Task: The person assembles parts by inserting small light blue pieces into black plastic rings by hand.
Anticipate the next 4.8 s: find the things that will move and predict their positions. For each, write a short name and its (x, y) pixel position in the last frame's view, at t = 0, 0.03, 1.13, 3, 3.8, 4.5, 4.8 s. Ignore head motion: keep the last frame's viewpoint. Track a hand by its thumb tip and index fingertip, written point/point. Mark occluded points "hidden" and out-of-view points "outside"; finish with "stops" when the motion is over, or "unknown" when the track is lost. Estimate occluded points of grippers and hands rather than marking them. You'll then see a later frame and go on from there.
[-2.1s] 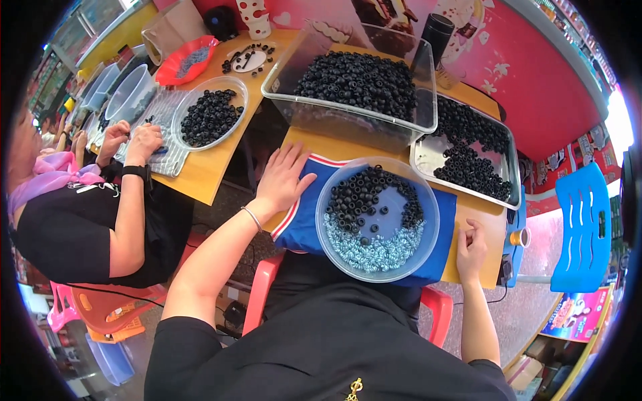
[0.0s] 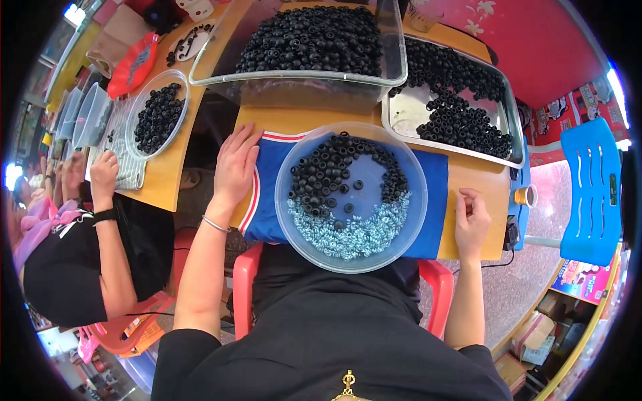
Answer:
black plastic ring: hidden hidden hidden (295, 184) (305, 184) (335, 188) (345, 186)
left hand: (260, 146)/(262, 131) (260, 146)/(262, 130) (322, 189)/(328, 177) (290, 182)/(294, 170) (301, 186)/(306, 170) (330, 189)/(338, 174) (340, 181)/(348, 171)

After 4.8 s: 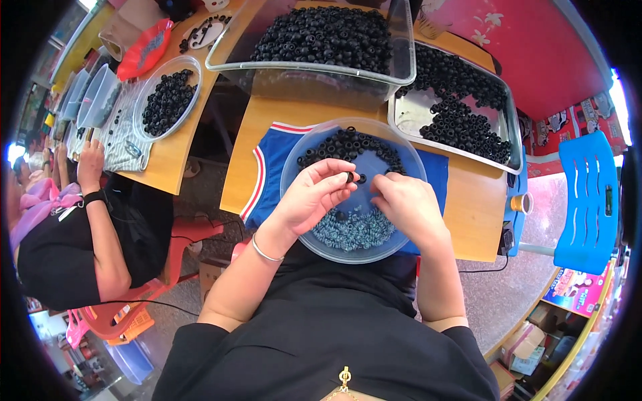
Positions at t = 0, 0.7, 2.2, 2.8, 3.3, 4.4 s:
black plastic ring: (349, 177) (354, 184) (346, 183) (349, 180) (352, 182) (356, 188)
right hand: (382, 200)/(384, 189) (369, 186)/(370, 177) (390, 188)/(390, 182) (389, 176)/(384, 170) (367, 189)/(368, 177) (358, 201)/(359, 174)

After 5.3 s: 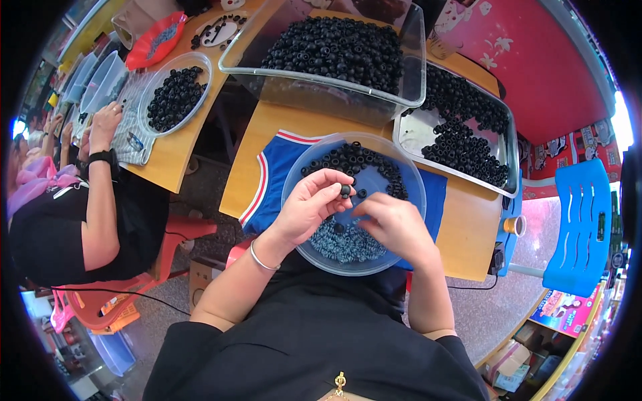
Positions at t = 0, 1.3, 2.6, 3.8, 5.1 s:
black plastic ring: (345, 190) (358, 209) (364, 209) hidden hidden
small light blue piece: hidden hidden hidden (392, 186) (368, 202)
left hand: (339, 183)/(351, 178) (359, 209)/(360, 202) (365, 212)/(365, 201) (360, 55)/(370, 46) (359, 197)/(367, 189)
right hand: (366, 222)/(364, 213) (362, 215)/(369, 205) (373, 208)/(374, 204) (397, 188)/(397, 179) (374, 207)/(380, 200)

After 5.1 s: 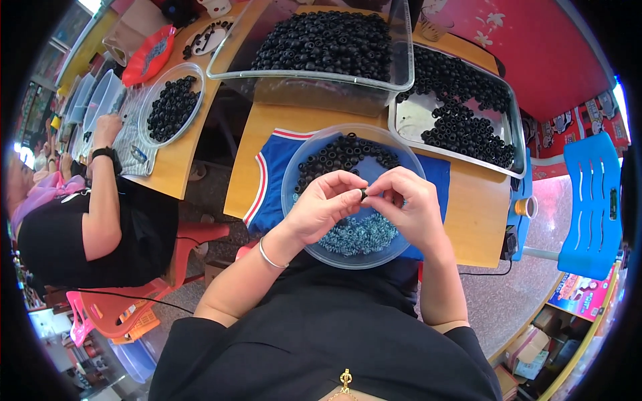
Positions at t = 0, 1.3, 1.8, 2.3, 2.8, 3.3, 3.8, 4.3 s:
left hand: (357, 189)/(365, 180) (345, 184)/(355, 174) (347, 189)/(354, 180) (348, 188)/(351, 183) (349, 191)/(352, 180) (356, 195)/(359, 178) (358, 127)/(364, 118) (365, 208)/(371, 203)
right hand: (372, 198)/(378, 190) (374, 189)/(370, 178) (362, 199)/(360, 176) (362, 203)/(359, 177) (358, 210)/(355, 185) (367, 206)/(366, 187) (391, 190)/(392, 186) (389, 186)/(384, 180)

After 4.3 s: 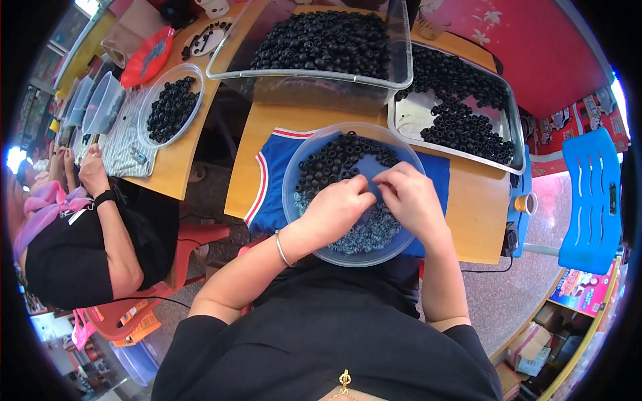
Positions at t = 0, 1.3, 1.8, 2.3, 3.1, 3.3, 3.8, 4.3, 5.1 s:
left hand: (366, 206)/(372, 201) (352, 185)/(361, 175) (350, 180)/(361, 171) (349, 183)/(358, 173) (352, 187)/(355, 180) (350, 186)/(349, 176) (348, 189)/(348, 169) (351, 194)/(351, 171) (359, 179)/(364, 167)
right hand: (389, 184)/(384, 178) (400, 185)/(396, 179) (381, 180)/(382, 168) (365, 196)/(371, 186) (360, 203)/(369, 186) (359, 206)/(360, 181) (352, 209)/(351, 183) (354, 210)/(354, 188) (370, 206)/(371, 199)

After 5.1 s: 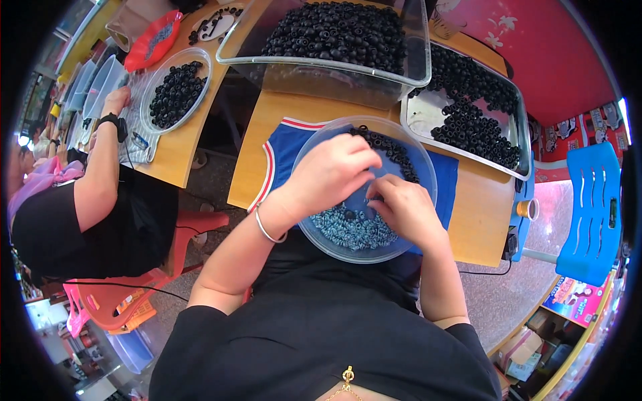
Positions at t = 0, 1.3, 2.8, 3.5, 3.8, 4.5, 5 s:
small light blue piece: hidden hidden hidden (390, 172) (380, 181) (372, 188) hidden
left hand: (370, 174)/(375, 162) (367, 192)/(369, 176) (360, 175)/(366, 166) (357, 172)/(370, 164) (353, 171)/(366, 162) (361, 183)/(363, 173) (359, 184)/(362, 178)
right hand: (377, 202)/(379, 194) (401, 184)/(405, 177) (398, 182)/(398, 174) (393, 173)/(396, 161) (378, 183)/(382, 171) (366, 193)/(382, 184) (360, 199)/(374, 180)

